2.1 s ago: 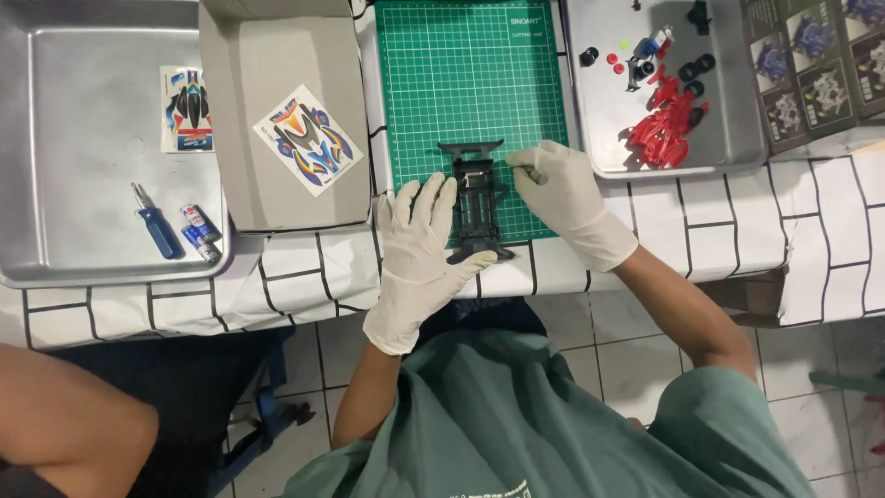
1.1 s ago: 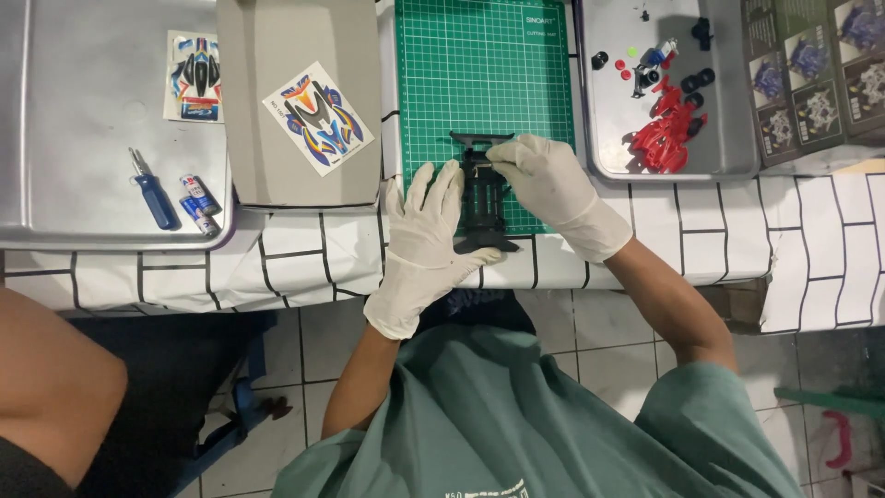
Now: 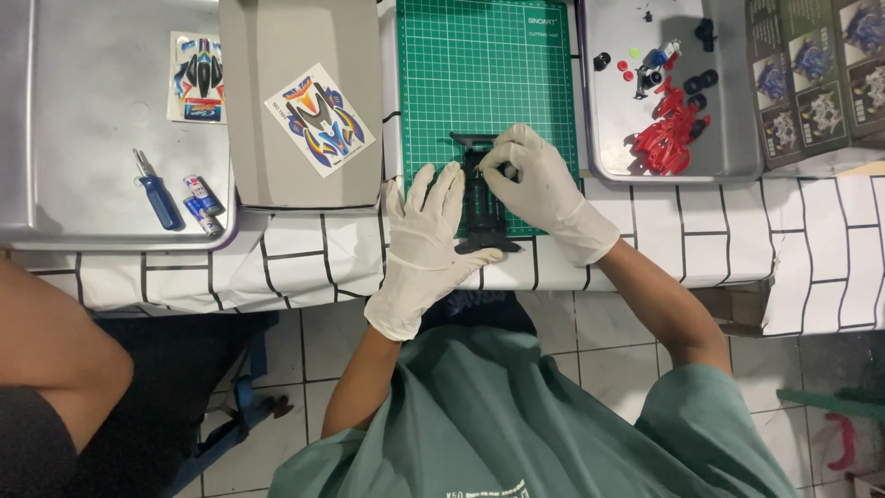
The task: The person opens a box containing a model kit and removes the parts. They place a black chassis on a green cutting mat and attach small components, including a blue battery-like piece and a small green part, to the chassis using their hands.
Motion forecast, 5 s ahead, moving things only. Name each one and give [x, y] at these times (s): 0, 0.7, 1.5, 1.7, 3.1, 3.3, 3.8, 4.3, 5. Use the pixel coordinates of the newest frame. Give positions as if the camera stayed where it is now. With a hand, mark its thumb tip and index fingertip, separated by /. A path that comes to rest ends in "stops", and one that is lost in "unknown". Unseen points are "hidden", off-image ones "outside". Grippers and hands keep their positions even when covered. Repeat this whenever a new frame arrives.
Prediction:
right hand: [490, 167]/[488, 164] [494, 176]/[495, 166] [494, 189]/[485, 161] [495, 188]/[481, 162] [502, 172]/[479, 161] [525, 152]/[507, 137] [657, 45]/[671, 50] outside outside

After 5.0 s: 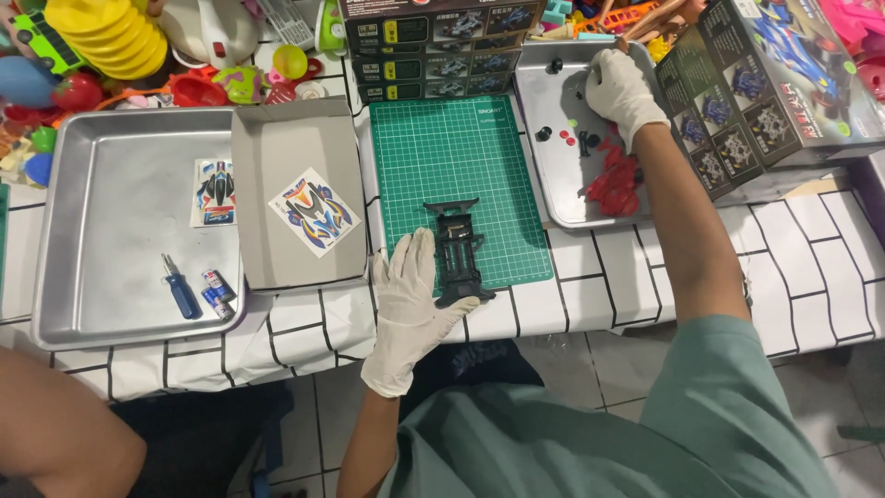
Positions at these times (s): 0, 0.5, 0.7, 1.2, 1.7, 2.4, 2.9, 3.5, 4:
silver motor with blue cap: hidden hidden hidden [581, 100] [482, 266] [497, 275] [501, 289] [494, 300] [494, 310]
left hand: [481, 298]/[427, 231] [480, 298]/[426, 231] [478, 294]/[426, 231] [466, 282]/[417, 231] [491, 292]/[472, 278] [477, 299]/[464, 284] [490, 315]/[481, 312] [489, 316]/[477, 316] [484, 325]/[468, 312]
right hand: [593, 73]/[596, 72] [598, 89]/[591, 80] [609, 91]/[601, 81] [565, 118]/[566, 93] [470, 289]/[470, 253] [484, 283]/[498, 239] [491, 288]/[509, 274] [488, 295]/[502, 283] [490, 312]/[500, 293]

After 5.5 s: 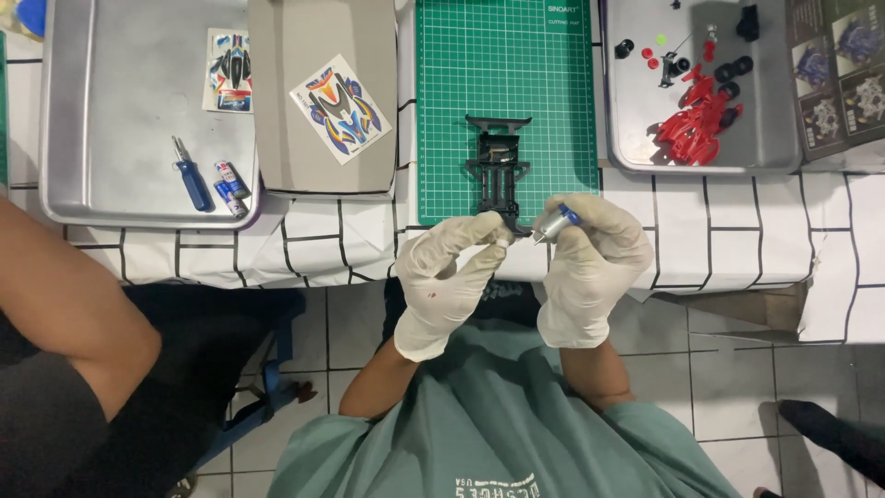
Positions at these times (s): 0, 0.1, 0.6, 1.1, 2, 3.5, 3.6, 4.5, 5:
silver motor with blue cap: [556, 223] [542, 232] [542, 229] [531, 234] [514, 246] [503, 252] [503, 250] [513, 242] [514, 240]
tiny white pinion gear: [506, 237] [512, 239] [521, 248] hidden hidden hidden hidden hidden [494, 253]
left hand: [515, 248]/[496, 224] [517, 246]/[500, 226] [527, 249]/[519, 239] [505, 238]/[499, 228] [500, 241]/[491, 227] [515, 266]/[503, 246] [519, 268]/[506, 247] [517, 277]/[498, 248] [509, 257]/[502, 251]
right hand: [550, 227]/[563, 204] [545, 232]/[558, 212] [545, 233]/[554, 214] [536, 231]/[543, 214] [508, 243]/[519, 223] [501, 244]/[502, 229] [501, 246]/[503, 231] [510, 238]/[520, 209] [516, 252]/[521, 227]

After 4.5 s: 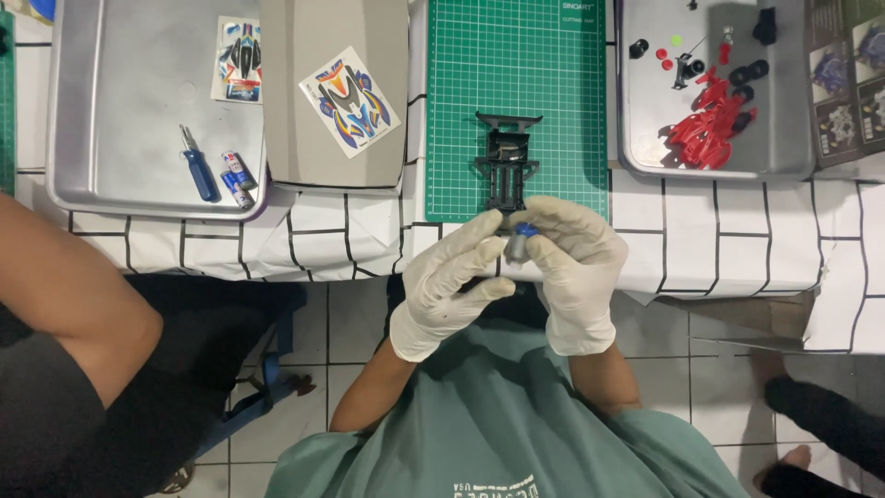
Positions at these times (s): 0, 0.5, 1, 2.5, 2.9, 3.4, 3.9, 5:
silver motor with blue cap: [521, 241] [522, 239] [531, 230] [501, 262] [534, 219] [514, 209] [518, 135] [514, 137]
tiny white pinion gear: hidden [501, 251] hidden [497, 278] [496, 245] [495, 207] [503, 133] [497, 138]
left hand: [524, 277]/[506, 246] [517, 256]/[510, 250] [515, 256]/[508, 249] [514, 275]/[495, 250] [520, 249]/[504, 195] [519, 223]/[493, 169] [532, 220]/[481, 131] [526, 228]/[478, 137]
right hand: [518, 237]/[529, 208] [525, 251]/[530, 226] [523, 239]/[533, 209] [506, 253]/[511, 237] [510, 224]/[540, 199] [522, 237]/[532, 203] [520, 142]/[521, 129] [533, 153]/[520, 135]

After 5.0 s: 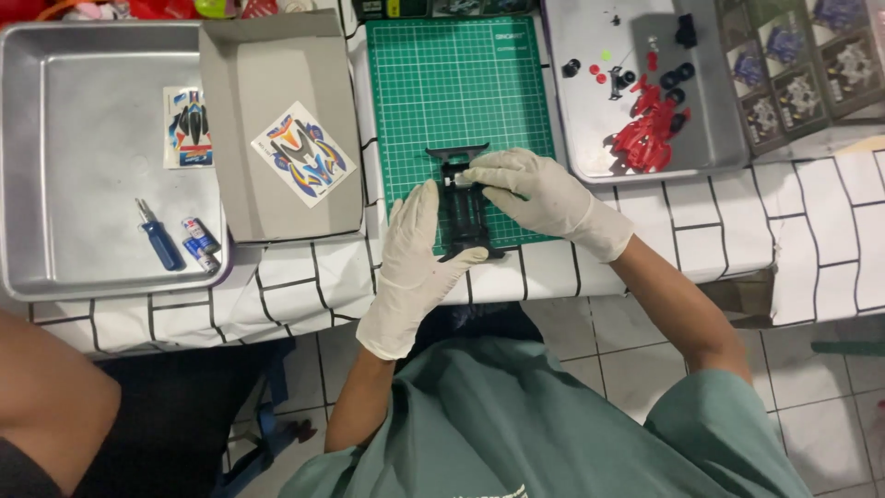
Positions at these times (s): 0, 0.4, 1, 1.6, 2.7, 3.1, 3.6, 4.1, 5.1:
blue and silver AA battery: [201, 235] [201, 235] [201, 235] [201, 235] [201, 235] [201, 235] [201, 235] [201, 235] [160, 204]
blue and silver AA battery: [201, 255] [201, 255] [201, 255] [201, 255] [201, 255] [201, 255] [201, 255] [201, 255] [149, 225]
small metal terminal clip: [653, 43] hidden hidden [496, 197] [475, 231] [473, 233] [470, 235] hidden hidden
left hand: [489, 260]/[430, 182] [481, 252]/[430, 183] [478, 247]/[433, 183] [489, 234]/[466, 191] [468, 242]/[469, 244] [465, 241]/[467, 245] [466, 243]/[468, 236] [278, 234]/[275, 231] [168, 211]/[167, 196]
right hand: [484, 189]/[469, 175] [672, 67]/[654, 53] [666, 31]/[651, 32] [507, 203]/[507, 186] [492, 252]/[483, 233] [490, 269]/[484, 237] [503, 251]/[493, 226] [521, 224]/[508, 201] [513, 217]/[502, 206]

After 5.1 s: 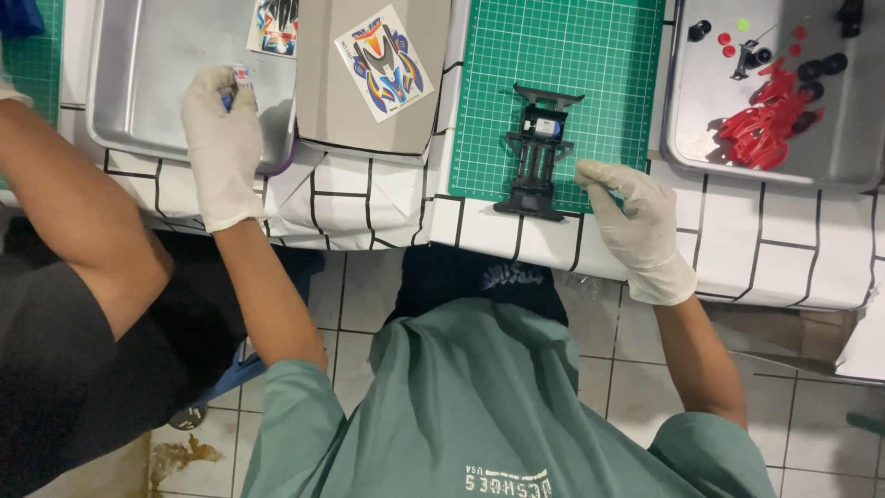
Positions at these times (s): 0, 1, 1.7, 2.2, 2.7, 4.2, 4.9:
black model car chassis: [536, 152] [536, 152] [536, 152] [536, 152] [536, 152] [536, 152] [560, 147]
blue and silver AA battery: [242, 80] [561, 158] [548, 160] [545, 155] [545, 146] hidden [571, 148]
blue and silver AA battery: [228, 98] hidden hidden hidden hidden [532, 177] [557, 155]
left hand: [247, 90]/[249, 75] [548, 212]/[530, 173] [543, 215]/[525, 177] [541, 215]/[527, 185] [558, 210]/[514, 103] [524, 187]/[533, 167] [545, 237]/[532, 223]
right hand: [589, 181]/[582, 166] [554, 146]/[571, 132] [552, 152]/[559, 141] [546, 164]/[554, 146] [563, 185]/[556, 160] [527, 196]/[536, 161] [577, 172]/[571, 156]

